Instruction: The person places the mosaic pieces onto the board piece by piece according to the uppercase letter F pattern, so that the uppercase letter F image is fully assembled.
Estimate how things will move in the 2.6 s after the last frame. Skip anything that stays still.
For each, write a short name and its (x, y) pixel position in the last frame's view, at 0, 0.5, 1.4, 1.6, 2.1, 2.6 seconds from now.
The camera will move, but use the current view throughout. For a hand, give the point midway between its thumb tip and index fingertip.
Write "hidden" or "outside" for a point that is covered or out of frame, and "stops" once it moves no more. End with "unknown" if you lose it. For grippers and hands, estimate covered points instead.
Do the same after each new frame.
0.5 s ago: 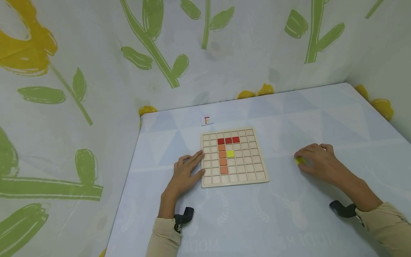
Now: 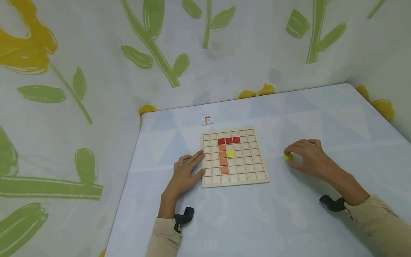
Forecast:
yellow square mosaic tile: (288, 156) (276, 153) (259, 151) (257, 151) (249, 151) (242, 151)
right hand: (288, 159) (275, 155) (258, 153) (255, 152) (247, 153) (240, 153)

